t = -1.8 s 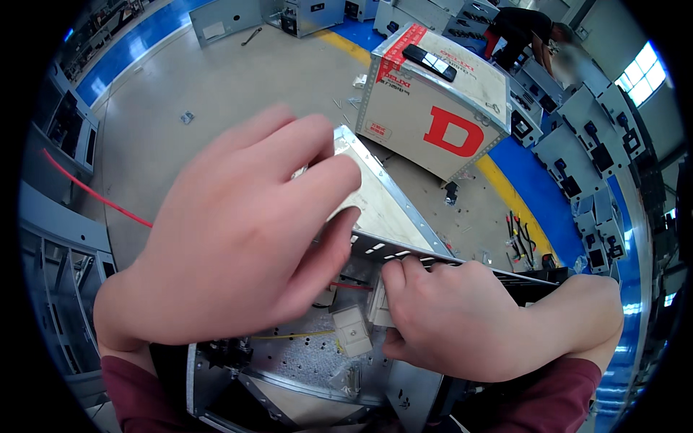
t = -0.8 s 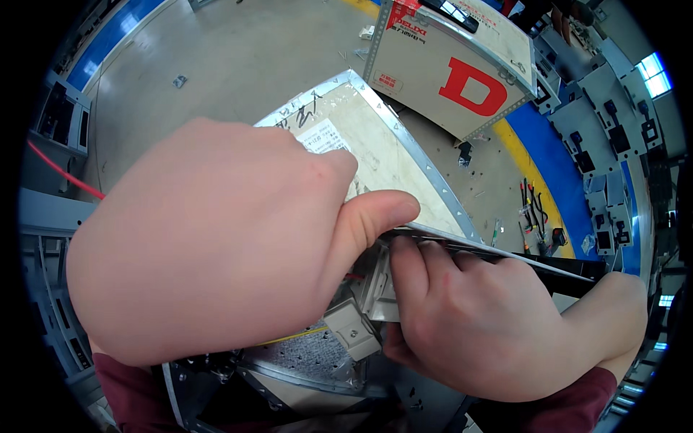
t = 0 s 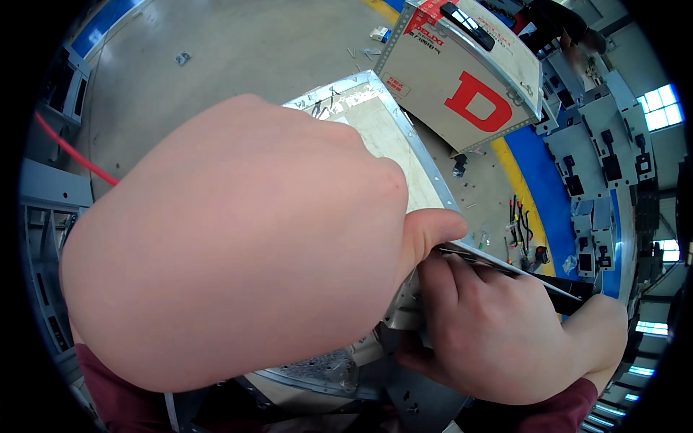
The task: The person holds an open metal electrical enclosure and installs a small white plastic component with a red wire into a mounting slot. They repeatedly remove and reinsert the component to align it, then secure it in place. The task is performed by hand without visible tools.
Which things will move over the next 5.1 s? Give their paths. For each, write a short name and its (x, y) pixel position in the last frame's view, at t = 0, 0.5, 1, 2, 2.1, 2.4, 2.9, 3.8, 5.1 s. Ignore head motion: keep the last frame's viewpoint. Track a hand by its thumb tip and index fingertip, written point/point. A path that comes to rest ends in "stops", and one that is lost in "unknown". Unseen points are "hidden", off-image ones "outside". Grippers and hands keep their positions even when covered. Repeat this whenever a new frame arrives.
white plastic component with screw: (408, 306) (412, 307) (414, 308) (413, 329) (411, 329) (413, 334) (408, 337) (426, 315) (420, 302)
red wire: (106, 178) (76, 206) (89, 196) (151, 218) (150, 219) (150, 219) (132, 233) (133, 254) (77, 258)
left hand: (480, 233)/(369, 228) (424, 233)/(334, 221) (413, 235)/(323, 221) (313, 291)/(315, 277) (310, 290)/(311, 278) (317, 295)/(315, 284) (322, 288)/(317, 277) (308, 278)/(303, 266) (337, 251)/(345, 243)
right hand: (408, 343)/(437, 273) (414, 345)/(445, 274) (412, 346)/(445, 271) (431, 318)/(439, 295) (430, 320)/(439, 297) (424, 359)/(445, 324) (418, 359)/(437, 327) (426, 336)/(444, 266) (439, 322)/(457, 274)

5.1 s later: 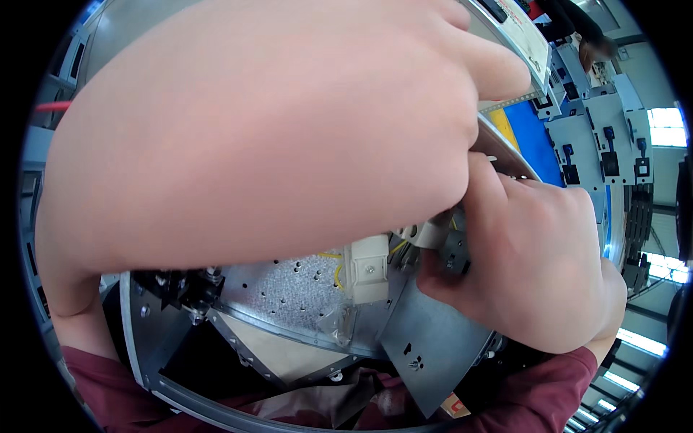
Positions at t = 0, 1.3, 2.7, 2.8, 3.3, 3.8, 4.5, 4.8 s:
white plastic component with screw: (431, 232) (431, 232) (623, 131) (614, 114) (550, 25) (503, 50) (496, 47) (489, 55)
red wire: (56, 106) (67, 104) (460, 76) (451, 51) (490, 82) (509, 89) (504, 86) (495, 90)
left hand: (346, 159)/(355, 149) (347, 165)/(358, 151) (320, 71)/outside (379, 56)/outside (314, 29)/outside (379, 67)/outside (339, 66)/outside (323, 78)/outside
right hand: (450, 259)/(473, 199) (450, 245)/(460, 165) (570, 310)/(614, 53) (600, 264)/(587, 21) (616, 133)/outside (530, 178)/outside (480, 152)/outside (467, 150)/outside

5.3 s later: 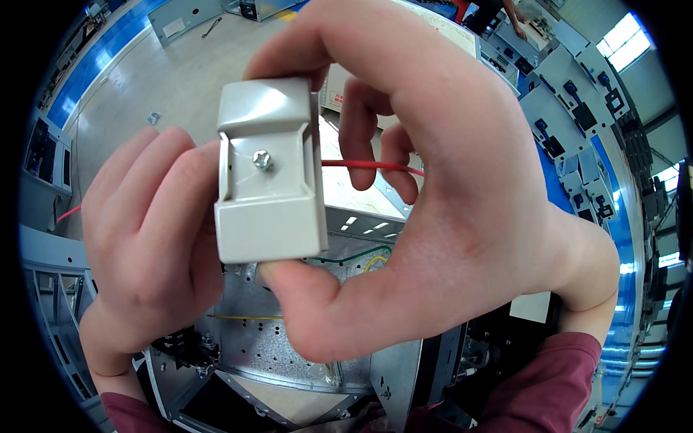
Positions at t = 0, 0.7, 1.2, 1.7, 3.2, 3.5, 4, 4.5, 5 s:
left hand: (210, 218)/(195, 155) (199, 222)/(190, 145) (201, 226)/(189, 147) (209, 231)/(192, 152) (214, 228)/(198, 147) (211, 230)/(199, 146) (206, 227)/(192, 148) (209, 228)/(196, 149) (220, 206)/(229, 158)
right hand: (259, 255)/(277, 102) (259, 260)/(274, 106) (261, 258)/(272, 105) (260, 258)/(270, 105) (262, 254)/(265, 101) (263, 252)/(263, 102) (263, 250)/(262, 99) (264, 248)/(260, 99) (264, 245)/(259, 95)

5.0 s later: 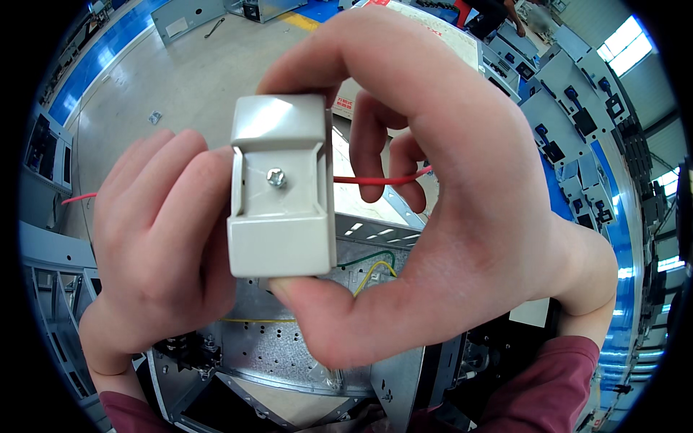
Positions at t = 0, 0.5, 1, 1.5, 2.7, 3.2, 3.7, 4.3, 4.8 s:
white plastic component with screw: (281, 185) (277, 195) (272, 240) (284, 262) (332, 240) stops
red wire: (344, 180) (341, 206) (131, 152) (165, 96) (257, 123) (285, 139) (285, 136) (302, 162) (306, 166)
left hand: (227, 210)/(238, 163) (299, 282)/(222, 184) (281, 288)/(236, 214) (261, 307)/(255, 233) (281, 288)/(305, 216) (291, 289)/(312, 208) (289, 286)/(309, 207) (287, 286)/(306, 209) (282, 286)/(304, 209)
right hand: (272, 250)/(270, 100) (281, 274)/(276, 95) (325, 291)/(287, 152) (330, 327)/(319, 235) (372, 287)/(398, 228) (374, 290)/(398, 228) (375, 285)/(398, 224) (368, 286)/(396, 225) (369, 288)/(396, 225)

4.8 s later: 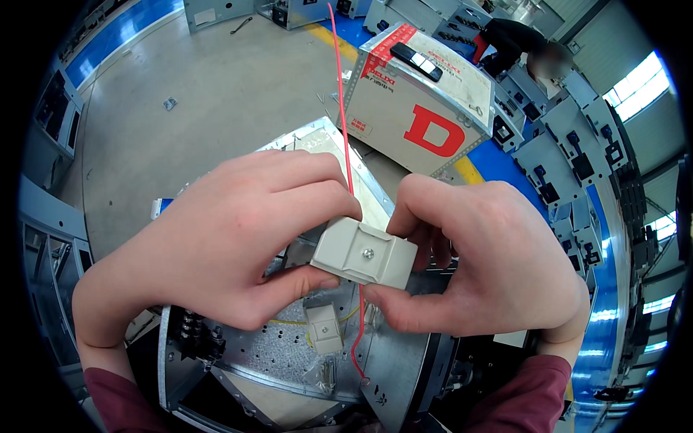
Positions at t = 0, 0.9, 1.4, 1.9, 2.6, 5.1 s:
white plastic component with screw: (365, 254) (382, 256) (352, 246) (319, 235) (370, 257) (275, 158)
red wire: (351, 186) (384, 313) (351, 315) (318, 315) (361, 164) (244, 275)
right hand: (388, 296)/(417, 245) (396, 294)/(415, 242) (333, 289)/(352, 240) (360, 290)/(356, 228) (392, 297)/(411, 245) (299, 204)/(306, 137)

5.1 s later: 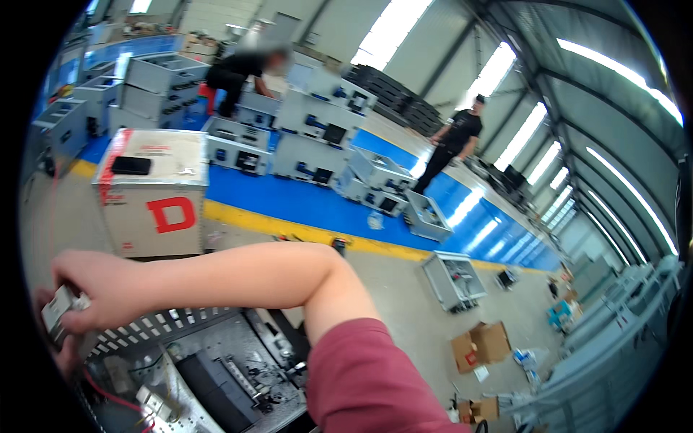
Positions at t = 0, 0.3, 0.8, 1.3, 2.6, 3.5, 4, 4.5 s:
red wire: (95, 385) (94, 367) (93, 365) (94, 371) (89, 370) (86, 369) (84, 368) (93, 380)
left hand: (77, 333)/(57, 303) (75, 331)/(60, 297) (75, 328)/(57, 294) (77, 329)/(55, 292) (76, 328)/(49, 275) (72, 329)/(45, 279) (70, 329)/(45, 280) (71, 338)/(48, 297)
right hand: (80, 328)/(68, 291) (103, 341)/(82, 306) (105, 343)/(92, 319) (104, 343)/(96, 319) (101, 339)/(95, 316) (100, 340)/(92, 319) (100, 342)/(91, 319) (96, 343)/(86, 322)

